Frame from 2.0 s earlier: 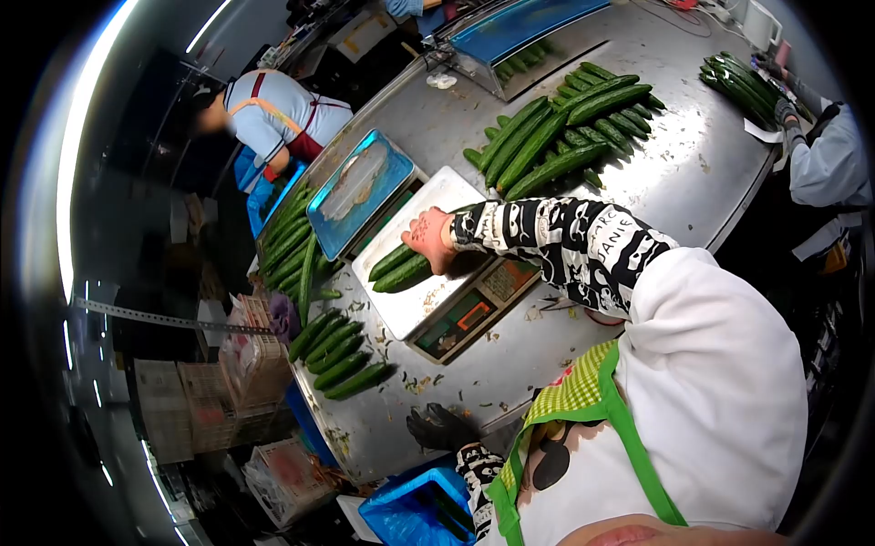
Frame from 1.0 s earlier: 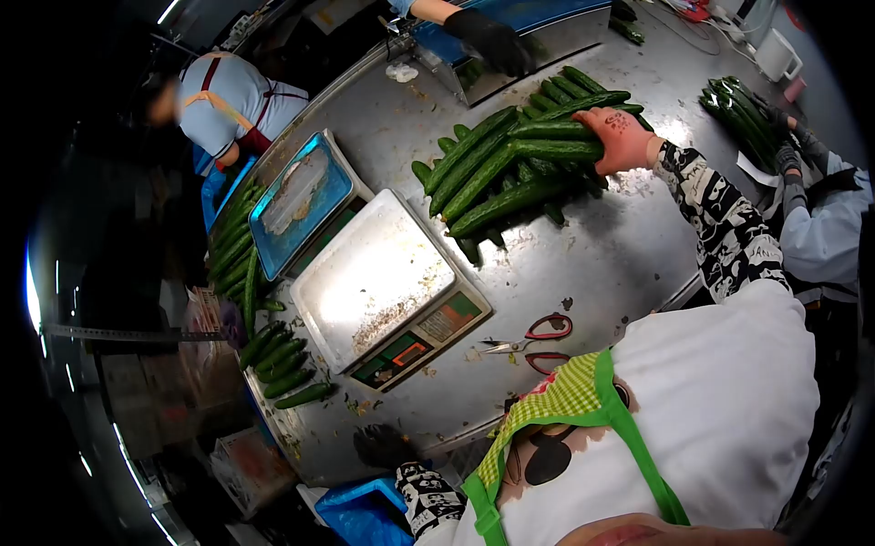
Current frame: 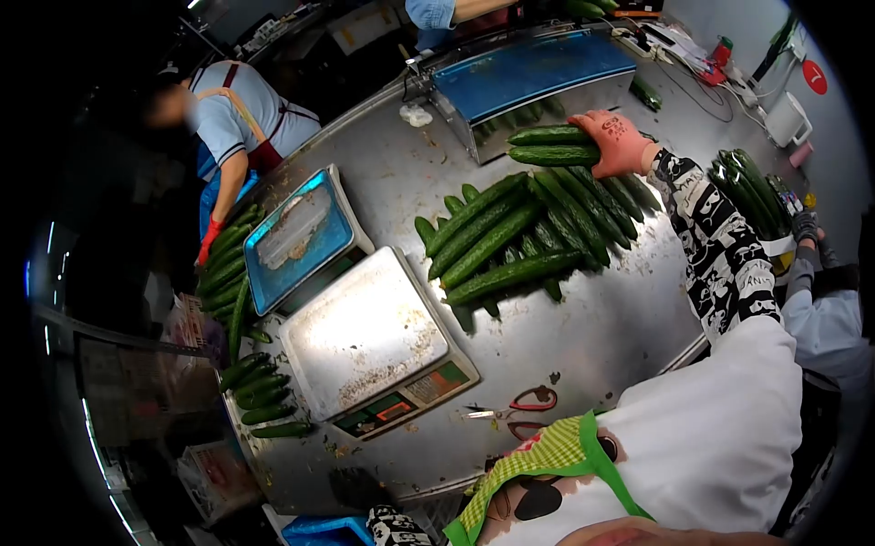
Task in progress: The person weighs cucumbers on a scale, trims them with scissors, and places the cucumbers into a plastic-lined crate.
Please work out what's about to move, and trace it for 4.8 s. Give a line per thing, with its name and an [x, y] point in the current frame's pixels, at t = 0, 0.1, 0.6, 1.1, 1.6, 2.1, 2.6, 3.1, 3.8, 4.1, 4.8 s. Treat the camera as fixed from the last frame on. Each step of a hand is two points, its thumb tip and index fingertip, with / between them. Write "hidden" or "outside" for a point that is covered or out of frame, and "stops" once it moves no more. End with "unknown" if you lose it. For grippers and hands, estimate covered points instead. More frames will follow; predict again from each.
pair of cucumbers: [561, 146] [545, 112] [557, 145] [592, 169] [581, 174] [576, 248] stops
left hand: [352, 469]/[334, 474] [353, 468]/[331, 473] [353, 471]/[331, 471] [354, 466]/[332, 468] [344, 474]/[317, 481] [335, 526]/[312, 538] [362, 530]/[350, 524] [359, 524]/[351, 517] [335, 520]/[328, 515] [322, 535]/[317, 533] [242, 543]/[235, 544]
right hand: [597, 167]/[572, 119] [581, 130]/[555, 85] [593, 169]/[574, 124] [626, 203]/[604, 164] [615, 190]/[592, 147] [486, 397]/[440, 382] [398, 505]/[362, 493] [368, 517]/[348, 503] [386, 492]/[386, 485] [389, 489]/[380, 478] [380, 493]/[377, 484]

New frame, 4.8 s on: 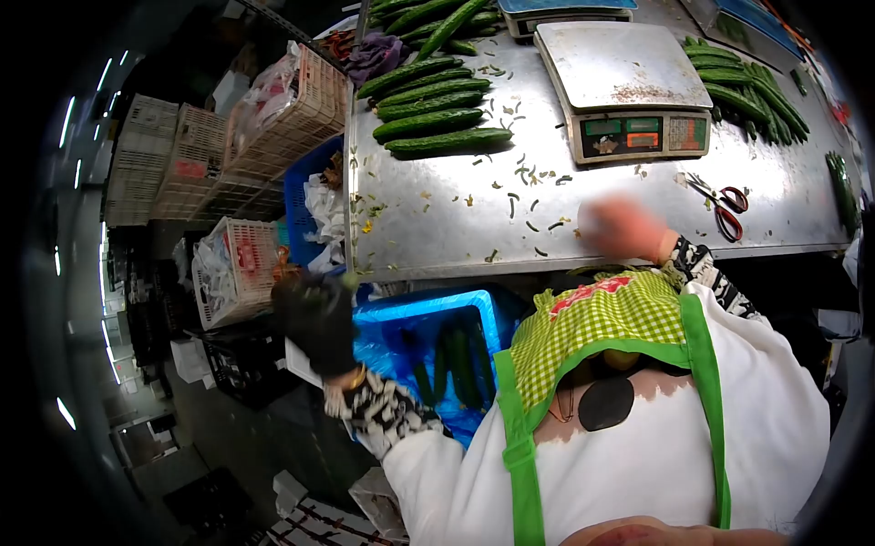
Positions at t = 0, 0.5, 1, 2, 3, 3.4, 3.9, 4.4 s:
red-handled scissors: [719, 205] [719, 205] [720, 201] [692, 243] [546, 206] [564, 230] [561, 218] [542, 182]
bunch of three cucumbers: [312, 300] [432, 191] [449, 193] [456, 185] stops
left hand: [328, 281]/[314, 281] [495, 164]/[490, 155] [473, 200]/[444, 175] [484, 181]/[464, 149] [488, 194]/[468, 161] stops
right hand: [594, 236]/[596, 222] [710, 211]/[719, 187] [727, 232]/[731, 206] [684, 257]/[686, 241] [534, 207]/[542, 223] [560, 237]/[562, 254] [554, 227]/[562, 239] [534, 194]/[541, 204]

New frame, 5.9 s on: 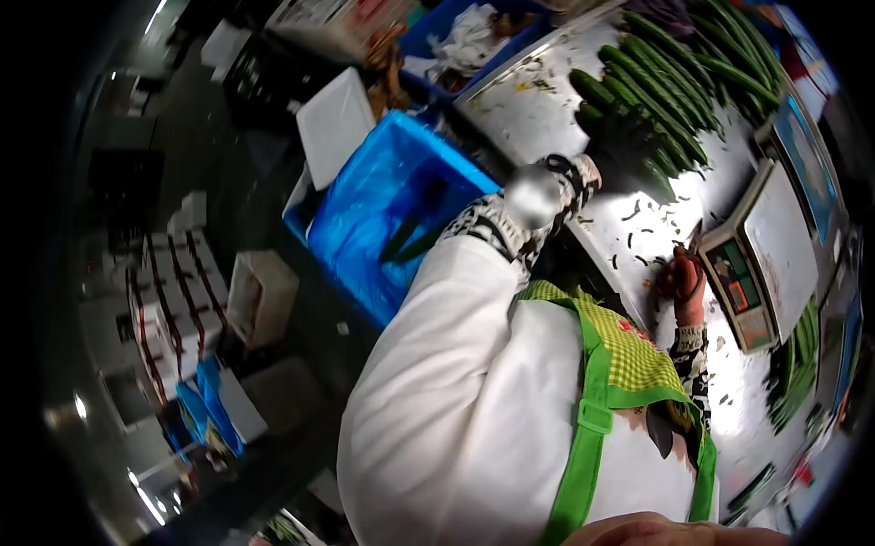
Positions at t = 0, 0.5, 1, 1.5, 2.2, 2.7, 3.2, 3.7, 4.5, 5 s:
red-handled scissors: [686, 254] [688, 257] [682, 259] [684, 257] [684, 260] [684, 263] [649, 267] [659, 280] [663, 290] [666, 294]
long green cucumber: hidden hidden hidden [425, 240] [436, 222] [439, 230] [561, 230] [577, 240] [585, 252] [590, 263]
long green cucumber: hidden [424, 239] [423, 221] [414, 231] [421, 225] [426, 218] [557, 208] [578, 217] [586, 228] [593, 240]
left hand: [644, 190]/[664, 140] [425, 234]/[413, 216] [428, 237]/[415, 215] [423, 248]/[401, 212] [425, 242]/[416, 217] [431, 262]/[422, 213] [555, 262]/[556, 195] [578, 271]/[583, 205] [594, 277]/[602, 213] [598, 283]/[608, 226]
right hand: [680, 257]/[672, 253] [684, 259]/[678, 252] [683, 255]/[676, 248] [683, 256]/[679, 247] [682, 264]/[678, 259] [671, 268]/[667, 257] [643, 293]/[643, 260] [653, 303]/[652, 275] [655, 310]/[654, 285] [658, 316]/[655, 290]

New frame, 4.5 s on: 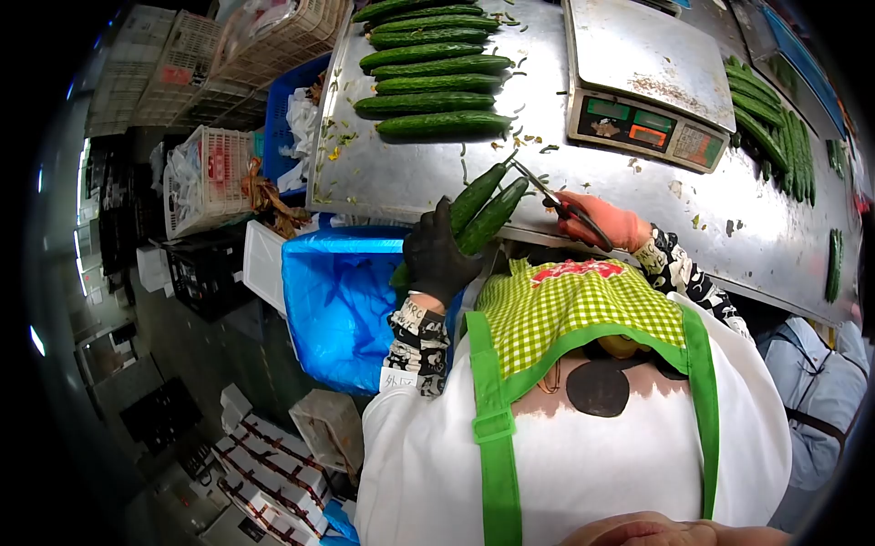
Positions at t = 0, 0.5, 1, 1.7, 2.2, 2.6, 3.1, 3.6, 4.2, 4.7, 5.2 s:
red-handled scissors: [558, 203] [563, 204] [592, 194] [597, 188] [594, 187] [601, 187] [607, 187] [596, 184] [569, 180] [563, 171] [567, 163]
long green cucumber: [481, 227] [493, 231] [448, 196] [427, 177] stops
long green cucumber: [462, 212] [476, 214] [425, 175] [424, 147] stops
pair of long cucumbers: hidden hidden hidden [416, 290] [421, 294] [426, 297] [414, 293] [414, 150] [448, 121] stops
left hand: [488, 248]/[447, 199] [496, 250]/[462, 203] [434, 198]/[437, 151] [395, 281]/[376, 279] [424, 303]/[392, 297] [425, 298]/[402, 293] [417, 288]/[409, 266] [428, 155]/[422, 98] [463, 132]/[477, 84] stops
right hand: [562, 228]/[548, 206] [568, 230]/[552, 209] [590, 213]/[590, 190] [599, 198]/[592, 189] [599, 197]/[592, 187] [601, 196]/[595, 187] [604, 199]/[598, 187] [593, 207]/[589, 186] [561, 199]/[547, 194] [550, 184]/[539, 176] [553, 174]/[544, 175]

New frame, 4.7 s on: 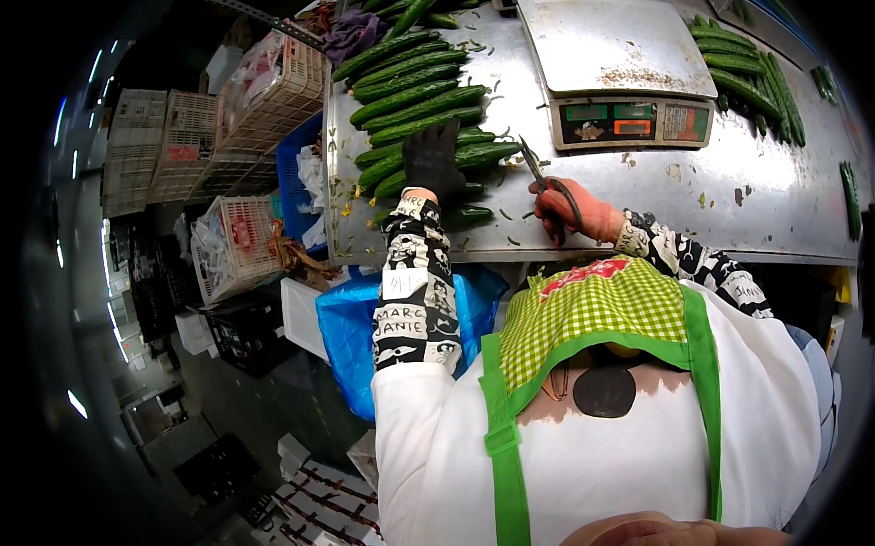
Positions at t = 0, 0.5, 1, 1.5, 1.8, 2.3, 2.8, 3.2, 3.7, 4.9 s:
red-handled scissors: [545, 188] [543, 182] [536, 147] [527, 145] [557, 171] [606, 189] [624, 213] stops
long green cucumber: [437, 217] [437, 217] [437, 217] [437, 217] [437, 217] [437, 217] [437, 217] [437, 217] [420, 235] [418, 234]
pair of long cucumbers: [437, 161] [436, 161] [433, 164] [432, 164] [430, 165] [425, 172] [425, 172] [417, 173] [419, 156] [547, 129]
left hand: [457, 172]/[455, 120] [459, 171]/[454, 119] [457, 172]/[453, 122] [457, 174]/[452, 121] [462, 177]/[449, 125] [363, 178]/[350, 177] [337, 190]/[343, 189] [412, 245]/[427, 241] [421, 228]/[409, 198] [423, 135]/[452, 106]
right hand: [540, 202]/[531, 196] [538, 193]/[532, 195] [551, 169]/[539, 161] [534, 160]/[528, 162] [550, 186]/[561, 187] [630, 198]/[635, 196] [534, 183]/[531, 160] [481, 199]/[478, 171] [447, 184]/[435, 142] [622, 161]/[591, 108]

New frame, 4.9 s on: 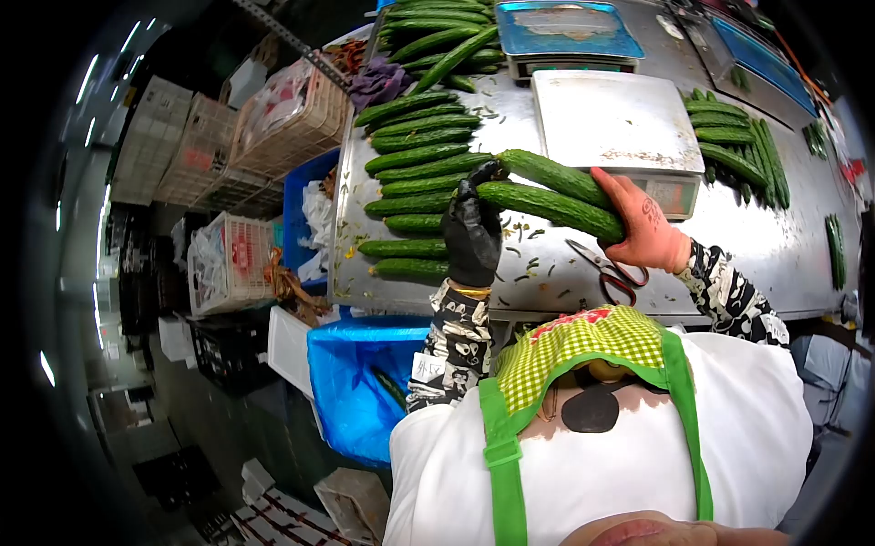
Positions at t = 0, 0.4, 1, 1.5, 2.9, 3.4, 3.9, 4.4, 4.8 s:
long green cucumber: [427, 269] [427, 269] [427, 269] [427, 269] [427, 269] [427, 269] [427, 269] [427, 269] [289, 257]
pair of long cucumbers: [555, 195] [622, 118] [628, 120] [628, 120] [773, 174] hidden hidden hidden hidden
left hand: [456, 188]/[481, 167] [427, 233]/[432, 225] [458, 286]/[426, 277] [506, 279]/[473, 260] [491, 275]/[453, 272] [460, 255]/[401, 256] [420, 252]/[361, 247] [409, 270]/[393, 267] [339, 277]/[340, 253]
right hand: [613, 224]/[593, 179] [664, 161]/[644, 98] [658, 104]/[665, 69] [649, 123]/[655, 73] [769, 184]/[772, 184] [734, 118]/[732, 104] [420, 176]/[422, 167] [424, 193]/[432, 172] [388, 236]/[399, 216]

